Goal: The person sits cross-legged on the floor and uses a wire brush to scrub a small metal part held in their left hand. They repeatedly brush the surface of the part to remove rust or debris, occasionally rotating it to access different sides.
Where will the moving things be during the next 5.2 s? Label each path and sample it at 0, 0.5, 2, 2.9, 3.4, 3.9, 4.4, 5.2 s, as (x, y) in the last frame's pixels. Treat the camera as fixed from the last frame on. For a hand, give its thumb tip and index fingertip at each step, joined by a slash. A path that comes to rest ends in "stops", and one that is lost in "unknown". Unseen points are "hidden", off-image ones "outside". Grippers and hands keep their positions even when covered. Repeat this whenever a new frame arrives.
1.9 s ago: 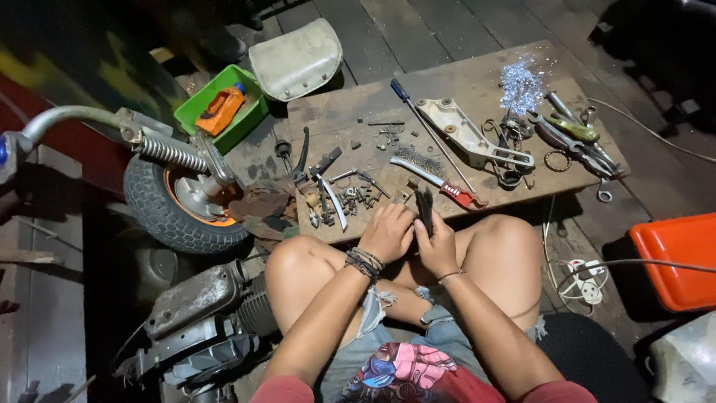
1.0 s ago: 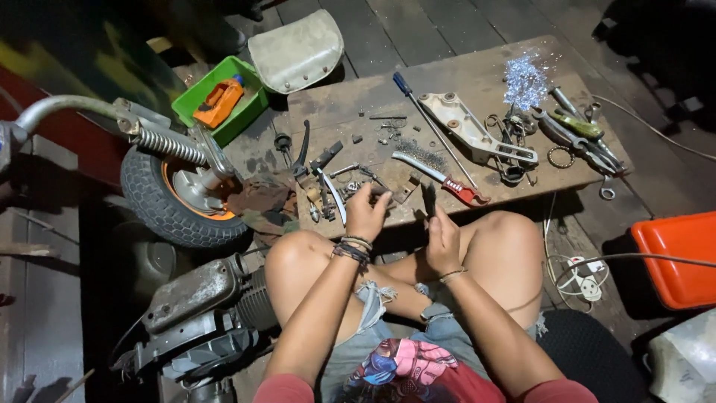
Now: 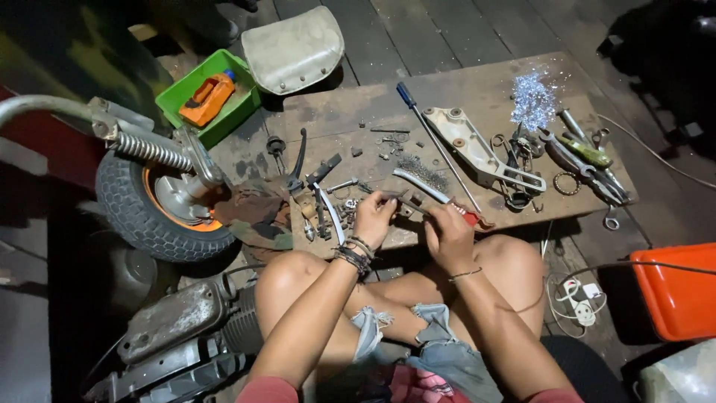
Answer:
dark folded sandpaper: (424, 215) (434, 203) (442, 196) (431, 202) (441, 200) (416, 212) (436, 193) (425, 202)
right hand: (425, 221)/(427, 210) (440, 215)/(440, 206) (449, 211)/(449, 199) (438, 216)/(437, 194) (444, 217)/(447, 192) (428, 226)/(427, 204) (444, 213)/(445, 190) (437, 219)/(435, 201)

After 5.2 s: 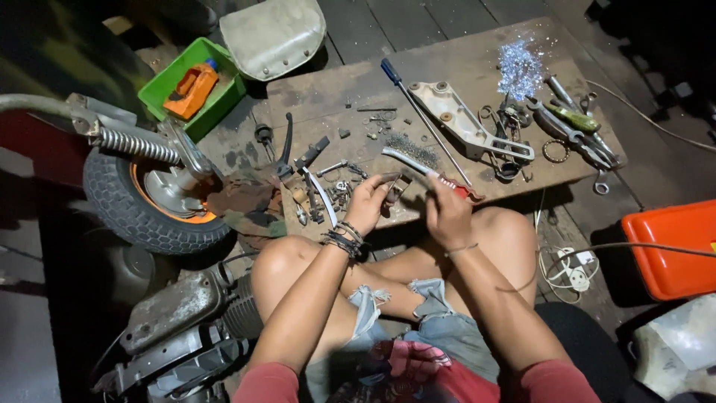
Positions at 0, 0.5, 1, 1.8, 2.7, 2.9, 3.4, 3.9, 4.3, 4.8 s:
dark folded sandpaper: (418, 179) (407, 193) (412, 182) (421, 182) (422, 186) (419, 181) (425, 181) (424, 187) (437, 167) (399, 178)
right hand: (431, 196)/(428, 178) (420, 204)/(415, 187) (427, 198)/(420, 179) (434, 196)/(426, 176) (434, 203)/(428, 183) (433, 195)/(426, 174) (436, 200)/(433, 179) (437, 203)/(429, 182) (443, 191)/(449, 168) (408, 196)/(407, 178)

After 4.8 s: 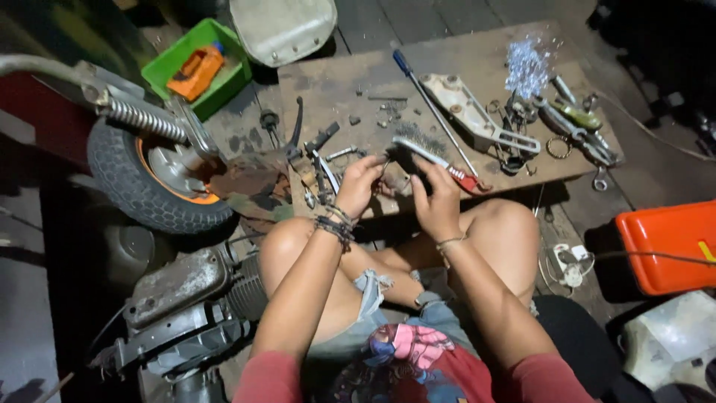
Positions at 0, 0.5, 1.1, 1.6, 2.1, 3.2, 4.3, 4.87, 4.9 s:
dark folded sandpaper: (405, 161) (384, 167) (393, 171) (401, 177) (407, 183) stops
small rusty metal part: (392, 176) (386, 183) (386, 182) (396, 191) (397, 193) (393, 191) (392, 190) (400, 197) (400, 198)
left hand: (379, 169)/(386, 159) (381, 176)/(388, 171) (374, 174)/(386, 164) (395, 187)/(402, 186) (390, 184)/(401, 181) (385, 181)/(396, 179) (384, 180)/(395, 179) (396, 191)/(406, 190) (395, 190)/(406, 188)
right hand: (412, 179)/(413, 162) (405, 185)/(397, 169) (411, 186)/(401, 170) (419, 193)/(412, 176) (421, 198)/(414, 182) stops

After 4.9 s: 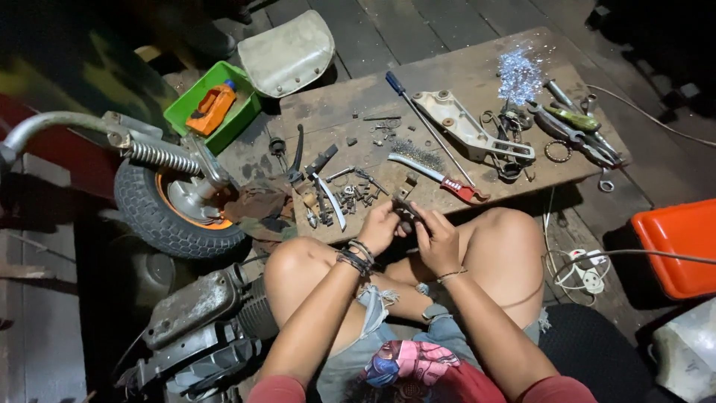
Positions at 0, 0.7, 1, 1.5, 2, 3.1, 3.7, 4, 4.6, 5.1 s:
small rusty metal part: (403, 222) (398, 216) (399, 218) (400, 221) (400, 217) (399, 217) (401, 223) (402, 224) (393, 211) (401, 214)
left hand: (397, 214)/(407, 212) (392, 209)/(402, 208) (391, 210)/(402, 208) (394, 214)/(404, 213) (392, 212)/(404, 209) (393, 210)/(401, 203) (393, 213)/(402, 207) (394, 214)/(404, 211) (384, 203)/(390, 194) (392, 206)/(397, 197)

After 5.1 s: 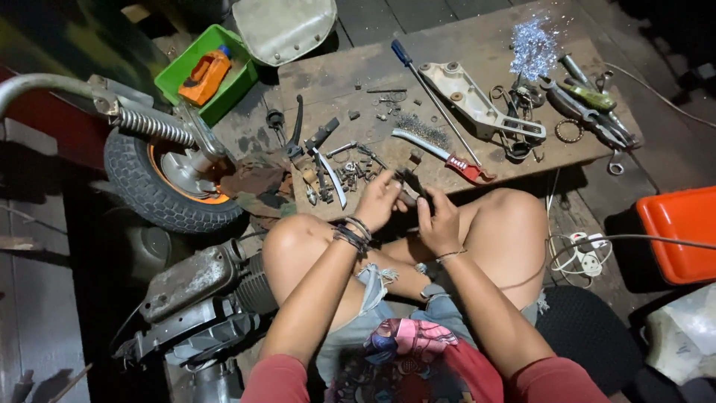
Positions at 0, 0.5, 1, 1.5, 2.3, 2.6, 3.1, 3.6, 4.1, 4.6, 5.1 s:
dark folded sandpaper: (414, 185) (414, 184) (410, 182) (413, 181) (406, 187) (406, 187) (416, 184) (425, 181) (430, 182) (417, 193) (415, 190)
small rusty metal part: (405, 194) (401, 193) (402, 197) (403, 196) (396, 196) (397, 197) (395, 186) (393, 183) (395, 183) (396, 186) (400, 191)
right hand: (421, 199)/(422, 189) (423, 201)/(420, 190) (417, 201)/(417, 190) (420, 200)/(420, 188) (427, 199)/(420, 189) (422, 200)/(420, 188) (422, 198)/(429, 188) (428, 196)/(431, 188) (431, 200)/(432, 189) (419, 207)/(420, 198) (415, 204)/(420, 204)

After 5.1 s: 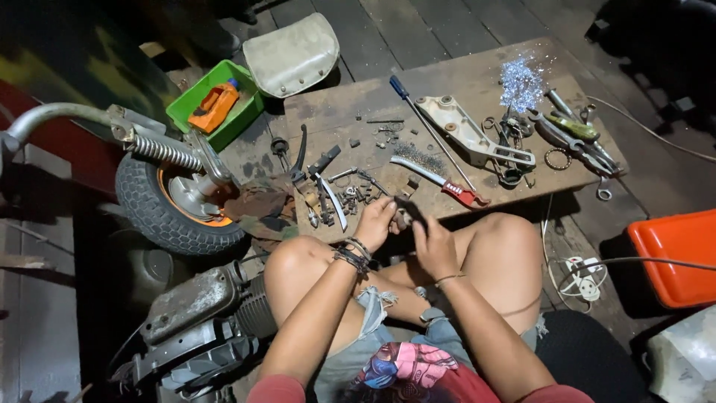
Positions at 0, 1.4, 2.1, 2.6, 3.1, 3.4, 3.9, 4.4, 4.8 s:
dark folded sandpaper: (414, 212) (432, 196) (418, 204) (434, 199) (418, 211) (431, 198) (410, 213) (420, 201) (424, 203)
right hand: (414, 225)/(419, 225) (433, 211)/(433, 215) (420, 217)/(426, 219) (435, 211)/(437, 220) (419, 223)/(421, 226) (431, 213)/(431, 211) (412, 226)/(415, 222) (422, 214)/(425, 217) (424, 215)/(428, 211)

